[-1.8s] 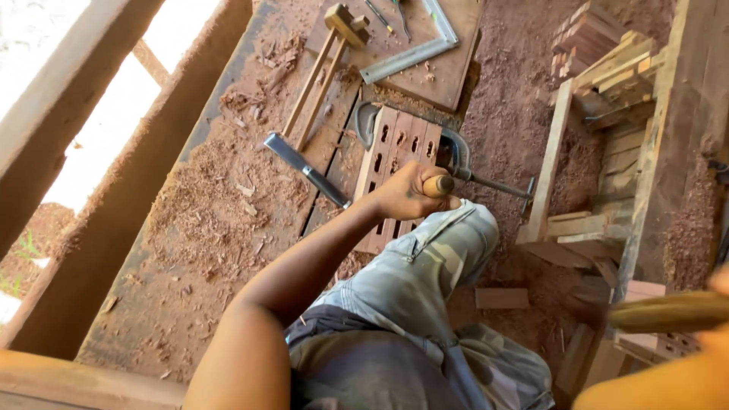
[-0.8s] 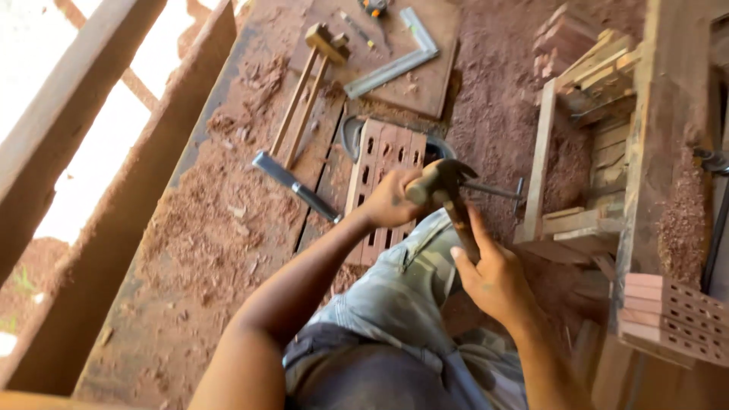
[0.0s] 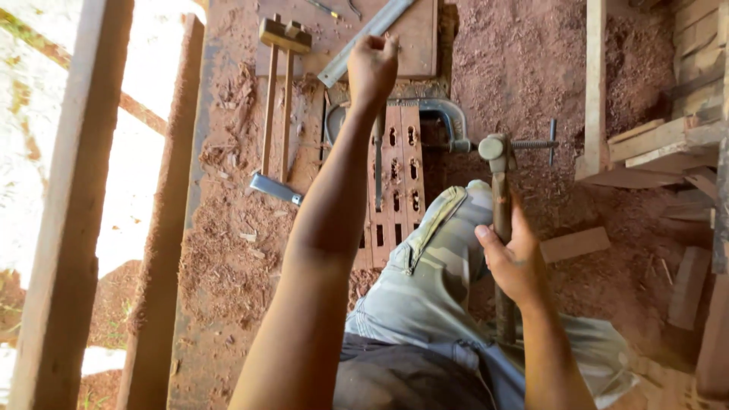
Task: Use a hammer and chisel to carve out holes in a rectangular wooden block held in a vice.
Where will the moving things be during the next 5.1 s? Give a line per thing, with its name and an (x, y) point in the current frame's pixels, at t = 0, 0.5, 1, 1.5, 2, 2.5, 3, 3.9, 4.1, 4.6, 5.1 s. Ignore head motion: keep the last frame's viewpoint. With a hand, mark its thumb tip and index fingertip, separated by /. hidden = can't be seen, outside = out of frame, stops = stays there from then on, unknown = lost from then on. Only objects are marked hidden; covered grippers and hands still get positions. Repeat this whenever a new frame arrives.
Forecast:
claw hammer with wooden handle: (501, 211) (507, 211) (505, 210) (509, 212) (513, 208) (506, 208) (510, 204) (461, 210) (596, 335) (454, 230) (438, 218)
narrow chisel with wooden handle: (378, 131) (365, 177) (366, 181) (387, 180) (396, 186) (364, 185) (388, 182) (384, 182) (389, 194) (398, 201) (387, 186)
left hand: (396, 42)/(394, 51) (397, 160)/(387, 164) (391, 190)/(390, 186) (413, 189)/(405, 188) (423, 199)/(400, 197) (387, 197)/(369, 195) (416, 194)/(390, 191) (412, 201)/(409, 196) (410, 199)/(399, 201) (412, 210)/(405, 201) (414, 204)/(402, 199)
right hand: (483, 232)/(496, 192) (484, 225)/(507, 187) (480, 227)/(501, 189) (484, 227)/(506, 186) (487, 229)/(503, 182) (482, 228)/(495, 187) (486, 229)/(495, 198) (481, 240)/(478, 194) (574, 229)/(578, 241) (464, 260)/(466, 209) (478, 251)/(478, 207)

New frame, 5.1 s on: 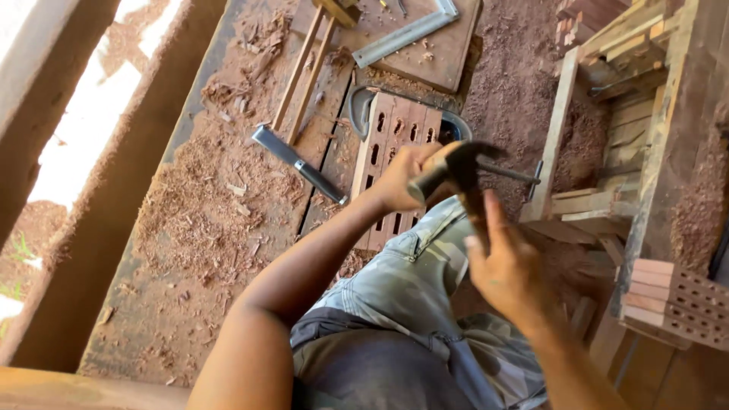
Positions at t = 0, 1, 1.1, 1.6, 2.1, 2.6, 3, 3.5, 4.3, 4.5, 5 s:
claw hammer with wooden handle: (474, 207) (517, 214) (518, 215) (516, 220) (516, 215) (511, 218) (512, 219) (515, 221) (518, 222) stops
narrow chisel with wooden handle: (431, 166) (421, 134) (417, 139) (421, 230) (406, 158) (406, 175) (410, 191) (413, 187) (414, 163) (431, 135) (437, 108)
left hand: (454, 190)/(441, 182) (459, 85)/(447, 95) (444, 109)/(431, 118) (449, 242)/(440, 233) (439, 161)/(427, 161) (431, 201)/(416, 196) (436, 212)/(419, 205) (441, 207)/(422, 200) (445, 184)/(427, 179) (459, 149)/(440, 152) (466, 95)/(453, 102)
right hand: (502, 245)/(521, 204) (503, 229)/(519, 197) (499, 222)/(516, 194) (500, 224)/(517, 196) stops

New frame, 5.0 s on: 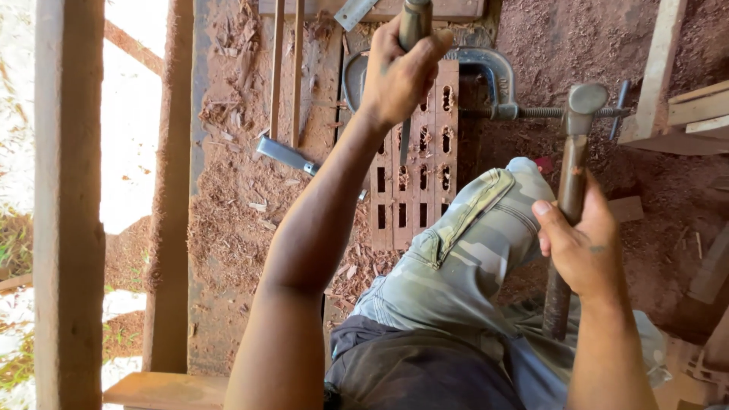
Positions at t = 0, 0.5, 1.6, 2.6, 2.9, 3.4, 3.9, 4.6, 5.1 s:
claw hammer with wooden handle: (572, 182) (579, 172) (577, 178) (582, 178) (581, 176) (581, 174) (587, 179) (591, 178) (593, 180)
narrow chisel with wooden handle: (412, 68) (447, 57) (417, 66) (390, 88) (374, 210) (415, 220) (412, 208) (399, 200) (407, 199)
left hand: (448, 37)/(435, 49) (494, 35)/(485, 37) (455, 64)/(440, 69) (429, 103)/(413, 104) (415, 220)/(396, 215) (451, 248)/(429, 238) (446, 233)/(420, 226) (430, 230)/(405, 223) (441, 227)/(417, 221)
right hand: (538, 205)/(558, 160) (546, 199)/(558, 170) (542, 201)/(558, 161) (548, 202)/(558, 168) (549, 202)/(565, 160) (552, 202)/(568, 164) (557, 204)/(574, 167) (560, 205)/(578, 165) (563, 207)/(581, 169)

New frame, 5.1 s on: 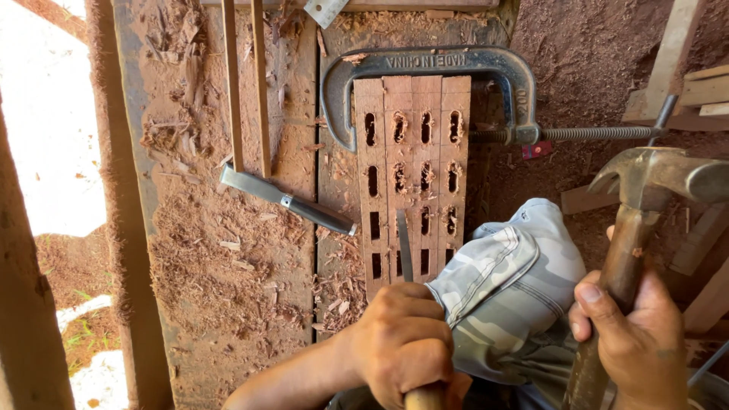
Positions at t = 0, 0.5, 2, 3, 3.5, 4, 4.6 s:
claw hammer with wooden handle: (624, 260) (623, 260) (627, 259) outside (550, 398) (466, 347) (481, 345)
narrow chisel with wooden handle: (416, 325) (436, 325) (421, 337) (397, 313) (394, 276) (385, 273) (375, 269)
left hand: (463, 378)/(435, 374) (494, 371)/(455, 363) (465, 364)/(445, 360) (423, 316)/(394, 327) (420, 297)/(415, 294) (432, 306)/(393, 290) (415, 287)/(398, 272)
right hand: (587, 292)/(608, 236) (586, 292)/(603, 238) (590, 290)/(605, 233) outside outside (470, 364)/(487, 360) (476, 363)/(498, 354)

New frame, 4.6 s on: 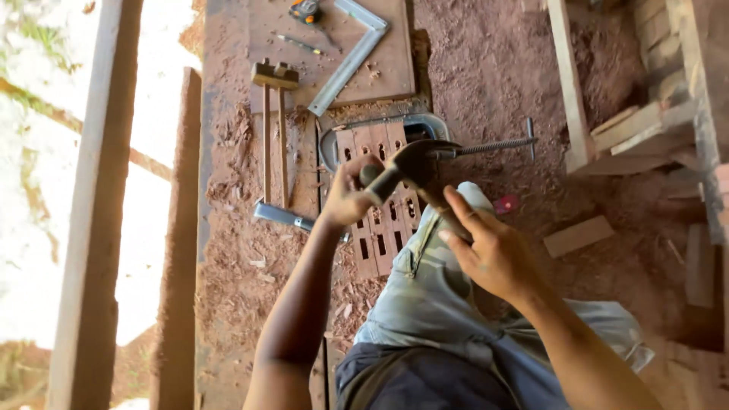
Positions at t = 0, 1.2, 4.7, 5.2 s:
claw hammer with wooden handle: (439, 203) (496, 188) (458, 192) (508, 179)
narrow chisel with wooden handle: (369, 178) (359, 149) (388, 173) (402, 176)
left hand: (394, 186)/(385, 186) (376, 128)/(372, 138) (416, 175)/(403, 172) (436, 176)/(420, 190)
right hand: (447, 237)/(445, 194) (477, 212)/(502, 176) (470, 234)/(475, 186) (499, 212)/(515, 169)

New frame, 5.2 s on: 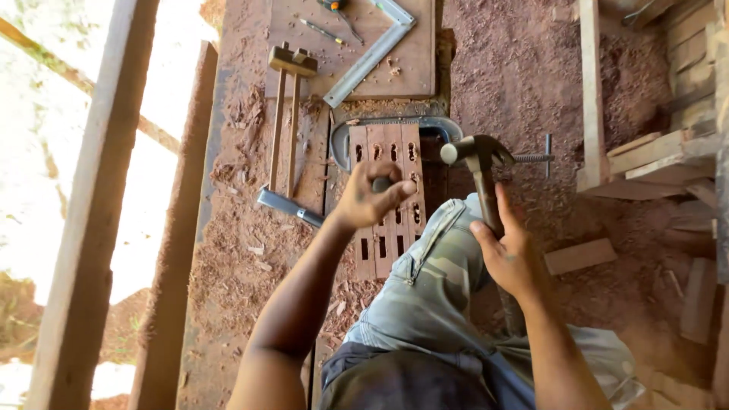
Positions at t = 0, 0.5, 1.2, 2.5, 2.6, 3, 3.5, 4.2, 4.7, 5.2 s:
claw hammer with wooden handle: (487, 199) (496, 202) (498, 205) (505, 211) (507, 204) (496, 210) (495, 207) (490, 204) stops
narrow chisel with wooden handle: (380, 186) (375, 187) (372, 188) (299, 255) stops
wide chisel with black handle: (301, 213) (301, 213) (301, 213) (311, 213) (311, 209) (195, 138) (400, 202) (394, 216) (375, 201) (380, 213)
left hand: (413, 190)/(398, 201) (404, 173)/(387, 189) (405, 212)/(394, 203) (332, 232)/(344, 213) (336, 232)/(347, 215) (211, 133)/(158, 120) (433, 209)/(421, 191) (429, 228)/(412, 219) (418, 210)/(404, 205) (420, 220)/(410, 215)
right hand: (474, 230)/(496, 189) (476, 230)/(499, 192) (483, 230)/(505, 191) (480, 234)/(510, 194) (480, 233)/(510, 193) (474, 237)/(504, 195) (470, 234)/(504, 194) (470, 231)/(500, 189) stops

